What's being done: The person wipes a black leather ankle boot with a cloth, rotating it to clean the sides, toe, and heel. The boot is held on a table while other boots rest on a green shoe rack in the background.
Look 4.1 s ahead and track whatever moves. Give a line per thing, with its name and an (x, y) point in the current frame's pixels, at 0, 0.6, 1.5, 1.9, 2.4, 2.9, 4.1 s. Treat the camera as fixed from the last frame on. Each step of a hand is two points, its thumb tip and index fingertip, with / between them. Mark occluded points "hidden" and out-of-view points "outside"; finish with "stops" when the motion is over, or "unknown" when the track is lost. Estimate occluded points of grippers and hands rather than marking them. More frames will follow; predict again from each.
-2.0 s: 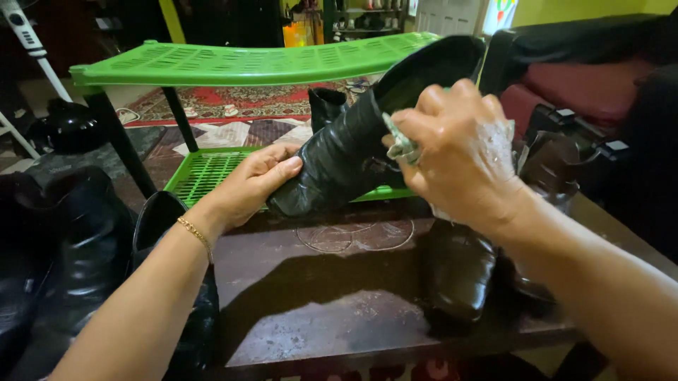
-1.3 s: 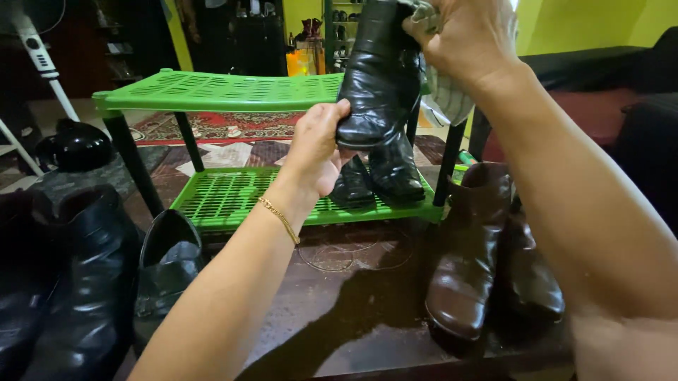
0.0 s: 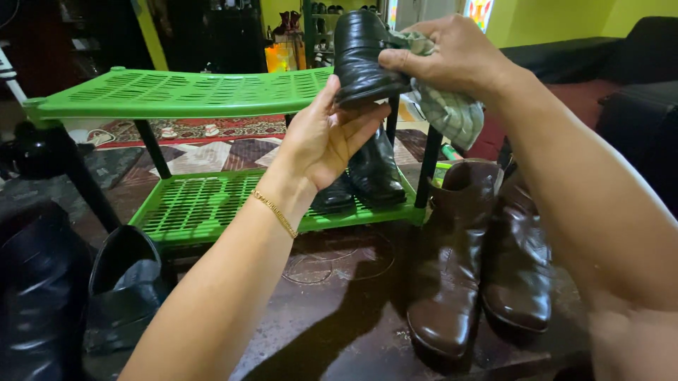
black leather shoe: (367, 61) (377, 54) (386, 54) (393, 58) (401, 52) (401, 53) (402, 93)
green and white checked cloth: (445, 101) (482, 97) (490, 114) (495, 116) (501, 118) (495, 121) (383, 227)
left hand: (330, 79)/(362, 86) (358, 72)/(364, 107) (360, 80)/(363, 65) (357, 94)/(367, 65) (362, 105)/(377, 63) (365, 110)/(374, 65) (256, 195)/(275, 174)
right hand: (388, 62)/(405, 49) (412, 59)/(440, 51) (431, 84)/(422, 61) (425, 85)/(429, 58) (437, 81)/(459, 64) (439, 82)/(458, 66) (338, 202)/(354, 195)

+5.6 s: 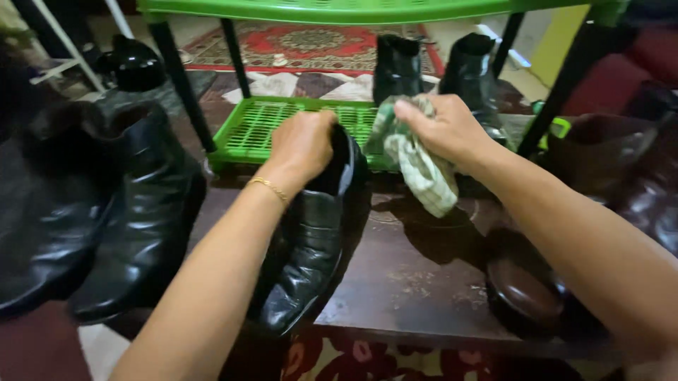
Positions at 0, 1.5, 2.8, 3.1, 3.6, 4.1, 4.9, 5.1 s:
black leather shoe with buckle: (316, 228) (354, 204) (361, 203) (358, 207) (362, 202) (353, 209) (356, 221) (376, 197)
green and white checked cloth: (415, 159) (434, 154) (436, 139) (425, 139) (437, 153) (417, 153) (421, 154) (449, 145)
left hand: (320, 132)/(328, 132) (374, 191)/(373, 165) (375, 180)/(377, 169) (384, 187)/(382, 161) (384, 186)/(383, 161) (375, 180)/(376, 169) (390, 208)/(385, 155) (387, 219)/(389, 149)
right hand: (389, 109)/(407, 130) (411, 136)/(416, 92) (441, 106)/(441, 113) (407, 135)/(418, 111) (439, 112)/(446, 123) (410, 140)/(415, 110) (424, 140)/(417, 109) (438, 104)/(447, 126)

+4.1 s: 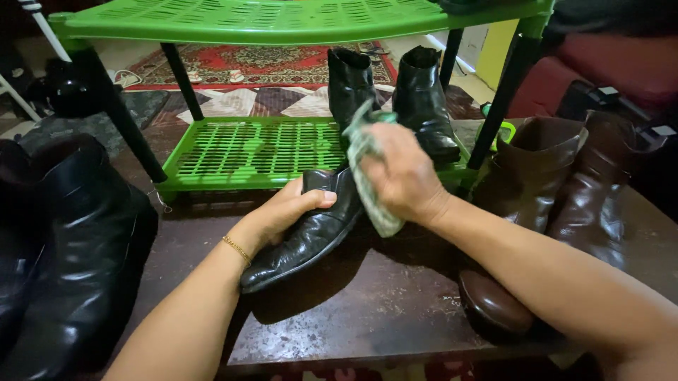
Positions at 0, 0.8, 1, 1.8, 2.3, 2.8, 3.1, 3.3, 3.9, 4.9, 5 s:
black leather shoe with buckle: (312, 231) (315, 243) (333, 218) (354, 223) (345, 189) (333, 183) (324, 188) (330, 195) (336, 188) (332, 192) (329, 192)
green and white checked cloth: (369, 171) (372, 173) (400, 159) (402, 210) (411, 160) (390, 180) (369, 177) (357, 179) (378, 179) (364, 179) (362, 179)
left hand: (332, 199)/(334, 186) (349, 227)/(340, 173) (346, 239)/(342, 168) (352, 258)/(344, 190) (308, 208)/(301, 162) (270, 143)/(277, 153) (276, 149)/(281, 155) (276, 149)/(282, 154) (281, 157)/(288, 159) (282, 162)/(289, 163) (282, 163)/(288, 163)
right hand: (361, 159)/(362, 129) (373, 158)/(364, 129) (385, 121)/(397, 141) (394, 203)/(393, 189) (422, 165)/(420, 136) (401, 185)/(392, 157) (373, 192)/(341, 152) (351, 184)/(328, 156) (368, 176)/(363, 151) (342, 177)/(343, 148) (343, 177)/(342, 150)

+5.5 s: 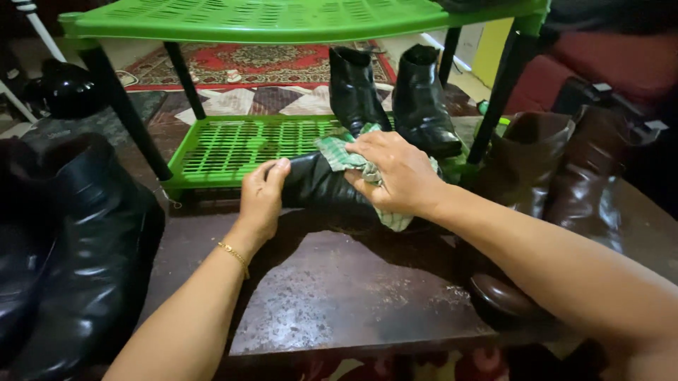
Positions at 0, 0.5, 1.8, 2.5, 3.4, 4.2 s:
black leather shoe with buckle: (334, 186) (327, 193) (314, 185) (344, 191) (332, 197) (358, 190)
green and white checked cloth: (366, 171) (386, 204) (389, 170) (381, 179) (355, 186) (406, 189)
left hand: (288, 162)/(294, 164) (287, 162)/(296, 166) (294, 161)/(302, 168) (291, 165)/(300, 168) (276, 159)/(298, 176) (313, 175)/(307, 174)
right hand: (350, 179)/(347, 151) (306, 160)/(331, 160) (339, 196)/(348, 194) (333, 158)/(335, 137) (334, 179)/(318, 148) (377, 170)/(359, 147)

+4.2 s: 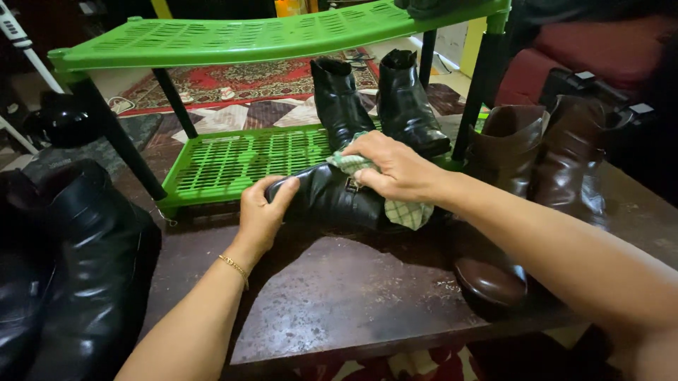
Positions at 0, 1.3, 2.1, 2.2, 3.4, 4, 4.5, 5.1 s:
green and white checked cloth: (390, 193) (387, 183) (408, 184) (413, 184) (417, 192) (419, 191) (388, 185) (412, 194)
left hand: (299, 186)/(294, 186) (294, 174)/(292, 183) (292, 175)/(290, 183) (291, 173)/(290, 182) (295, 177)/(298, 185) (290, 177)/(294, 184) (285, 175)/(289, 186) (285, 174)/(287, 187)
right hand: (359, 176)/(341, 156) (376, 177)/(360, 162) (398, 179)/(389, 156) (400, 176)/(390, 152) (401, 178)/(398, 157) (403, 181)/(397, 149) (389, 195)/(358, 165) (395, 189)/(390, 154)

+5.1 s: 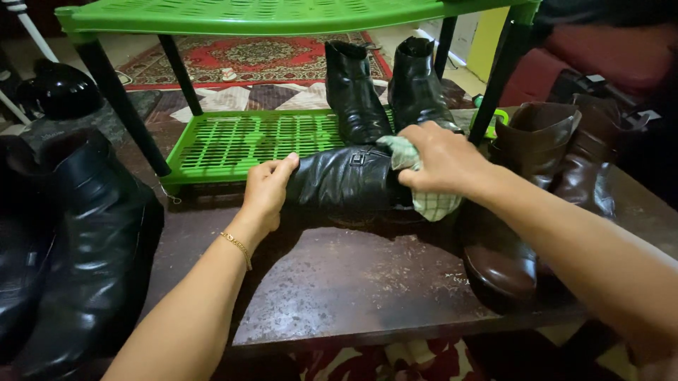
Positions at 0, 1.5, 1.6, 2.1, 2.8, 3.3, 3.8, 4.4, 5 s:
black leather shoe with buckle: (350, 182) (352, 184) (352, 183) (346, 192) (347, 207) (372, 188) (355, 199) (333, 200) (347, 191)
green and white checked cloth: (422, 182) (422, 188) (416, 187) (379, 182) (334, 177) (321, 185) (323, 168) (338, 170) (386, 177)
right hand: (405, 177)/(401, 141) (397, 150)/(401, 124) (388, 145)/(395, 134) (349, 168)/(340, 151) (329, 192)/(328, 171) (326, 226)/(319, 191) (334, 195)/(339, 173) (333, 196)/(350, 168) (341, 140)/(359, 138)

